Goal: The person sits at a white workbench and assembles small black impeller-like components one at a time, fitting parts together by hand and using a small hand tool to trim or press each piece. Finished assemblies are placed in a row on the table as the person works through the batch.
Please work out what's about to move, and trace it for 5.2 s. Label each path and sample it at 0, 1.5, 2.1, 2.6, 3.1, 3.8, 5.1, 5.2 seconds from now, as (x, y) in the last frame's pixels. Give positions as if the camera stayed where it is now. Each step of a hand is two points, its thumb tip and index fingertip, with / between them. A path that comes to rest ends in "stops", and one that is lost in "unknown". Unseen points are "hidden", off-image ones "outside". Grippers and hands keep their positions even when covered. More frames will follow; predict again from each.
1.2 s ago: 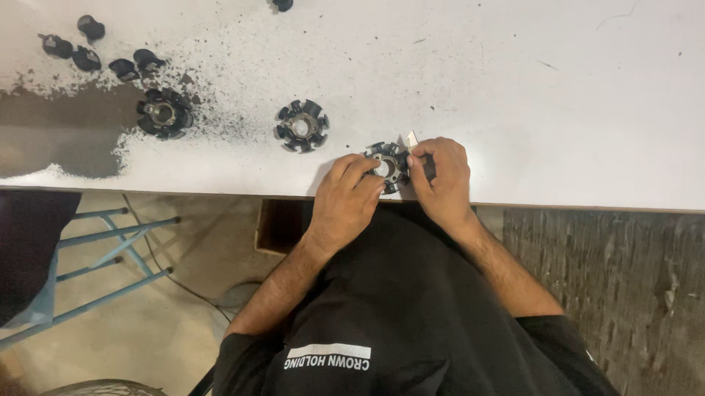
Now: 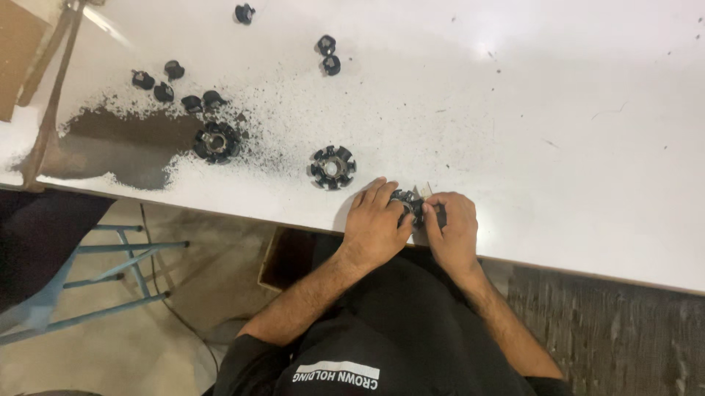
black notched ring with metal hub: (404, 209) (406, 221) stops
small metal trimming blade: (430, 192) (431, 228) (435, 223) (429, 232) (426, 234) (427, 234) (432, 223) (429, 224)
left hand: (409, 218)/(398, 210) (407, 224)/(405, 211) (409, 224)/(408, 215) (409, 225)/(407, 215) (407, 232)/(404, 225) (406, 227)/(402, 221) (403, 228)/(393, 214) (403, 226)/(393, 211)
right hand: (427, 206)/(431, 202) (427, 229)/(437, 220) (431, 226)/(435, 219) (424, 234)/(432, 227) (422, 234)/(427, 226) (423, 234)/(430, 228) (426, 223)/(432, 216) (426, 223)/(431, 217)

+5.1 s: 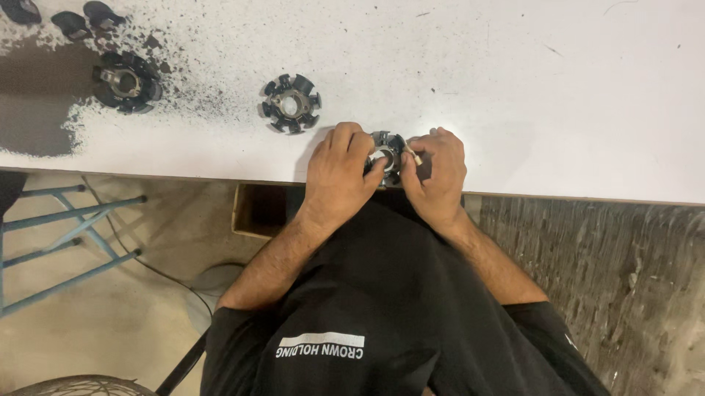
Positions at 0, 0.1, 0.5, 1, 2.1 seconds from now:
small metal trimming blade: (413, 154) (410, 155) (408, 152) (409, 152) (400, 166)
left hand: (381, 163)/(368, 148) (380, 160)/(368, 145) (377, 158)/(370, 145) (372, 144)/(373, 137) (371, 156)/(372, 146)
right hand: (407, 154)/(413, 146) (406, 154)/(413, 147) (403, 152)/(411, 145) (402, 153)/(411, 144) (395, 168)/(399, 160)

